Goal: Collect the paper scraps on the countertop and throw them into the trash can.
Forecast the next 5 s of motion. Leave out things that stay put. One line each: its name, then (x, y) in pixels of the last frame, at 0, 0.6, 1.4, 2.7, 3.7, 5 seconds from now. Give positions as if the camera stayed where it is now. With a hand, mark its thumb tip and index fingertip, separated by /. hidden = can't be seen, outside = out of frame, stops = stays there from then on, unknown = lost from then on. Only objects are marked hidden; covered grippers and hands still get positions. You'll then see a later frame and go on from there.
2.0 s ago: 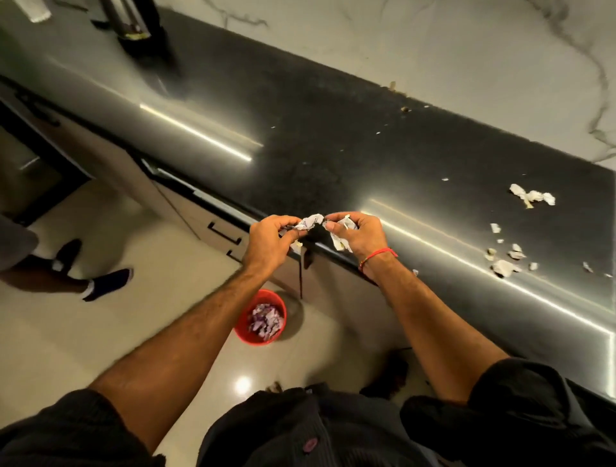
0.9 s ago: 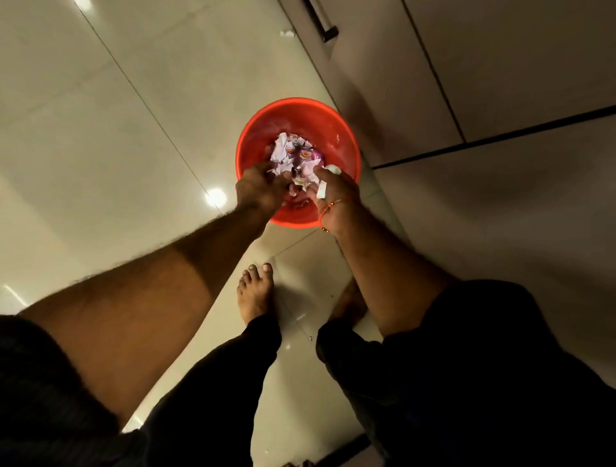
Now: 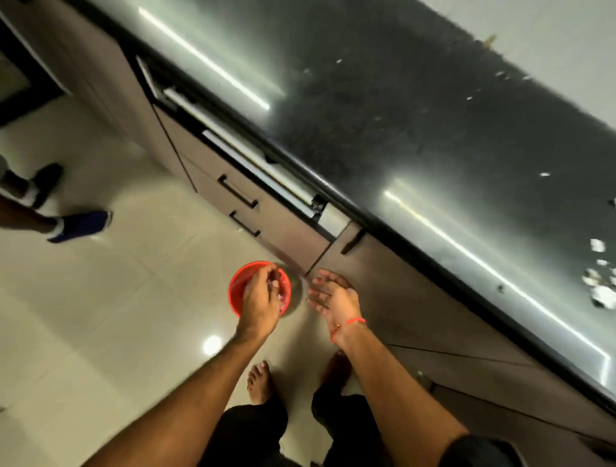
bunch of torn white paper scraps: (602, 284) (602, 284) (602, 284) (610, 256) outside outside
left hand: (276, 283)/(280, 268) (466, 262)/(485, 245) outside outside outside outside
right hand: (325, 285)/(320, 275) (571, 289)/(558, 277) outside outside outside outside

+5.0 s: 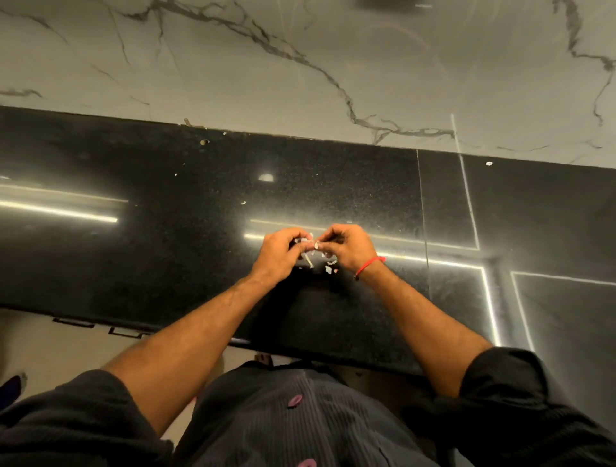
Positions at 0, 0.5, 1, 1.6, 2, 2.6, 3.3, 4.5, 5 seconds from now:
bunch of torn white paper scraps: (313, 248) (223, 263) (61, 367) (142, 390) (158, 396) hidden hidden hidden hidden
left hand: (307, 244)/(307, 241) (220, 265)/(220, 263) (39, 377)/(48, 372) (136, 408)/(138, 403) (162, 466)/(158, 459) (152, 464)/(146, 456) (77, 412)/(95, 401) (256, 294)/(260, 272) (320, 267)/(313, 241)
right hand: (315, 249)/(317, 244) (228, 269)/(228, 263) (45, 378)/(44, 372) (143, 392)/(140, 390) (169, 391)/(163, 389) (143, 402)/(144, 396) (112, 391)/(108, 387) (395, 285)/(407, 268) (350, 264)/(373, 243)

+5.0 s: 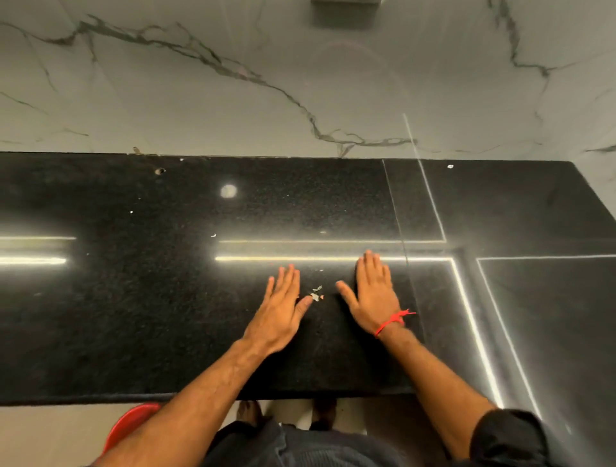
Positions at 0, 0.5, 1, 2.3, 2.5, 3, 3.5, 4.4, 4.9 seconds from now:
bunch of tiny paper bits: (316, 294) (306, 290) (306, 290) (306, 290) (306, 290) (306, 290) (298, 295) (277, 363) (262, 407)
left hand: (305, 296)/(294, 268) (246, 251)/(232, 230) (311, 248)/(315, 232) (293, 250)/(300, 243) (279, 274)/(270, 254) (287, 297)/(276, 273) (233, 342)/(235, 322) (256, 373)/(295, 384) (260, 379)/(291, 383)
right hand: (336, 286)/(354, 260) (318, 268)/(327, 246) (400, 235)/(394, 225) (340, 260)/(333, 252) (352, 250)/(351, 235) (325, 267)/(321, 247) (304, 279)/(301, 260) (274, 349)/(262, 329) (277, 379)/(262, 355)

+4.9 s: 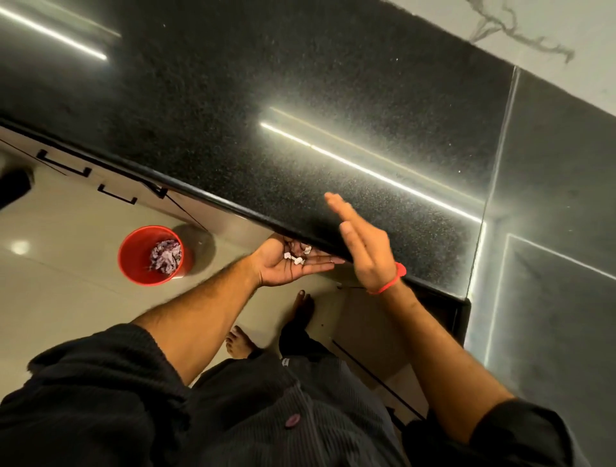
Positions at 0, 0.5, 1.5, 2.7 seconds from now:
bunch of tiny paper bits: (296, 255) (277, 269) (89, 297) hidden
left hand: (306, 230)/(332, 245) (286, 248)/(312, 255) (73, 282)/(91, 261) (117, 264)/(134, 258)
right hand: (340, 226)/(331, 201) (279, 262)/(271, 240) (89, 288)/(75, 274) (123, 268)/(122, 264)

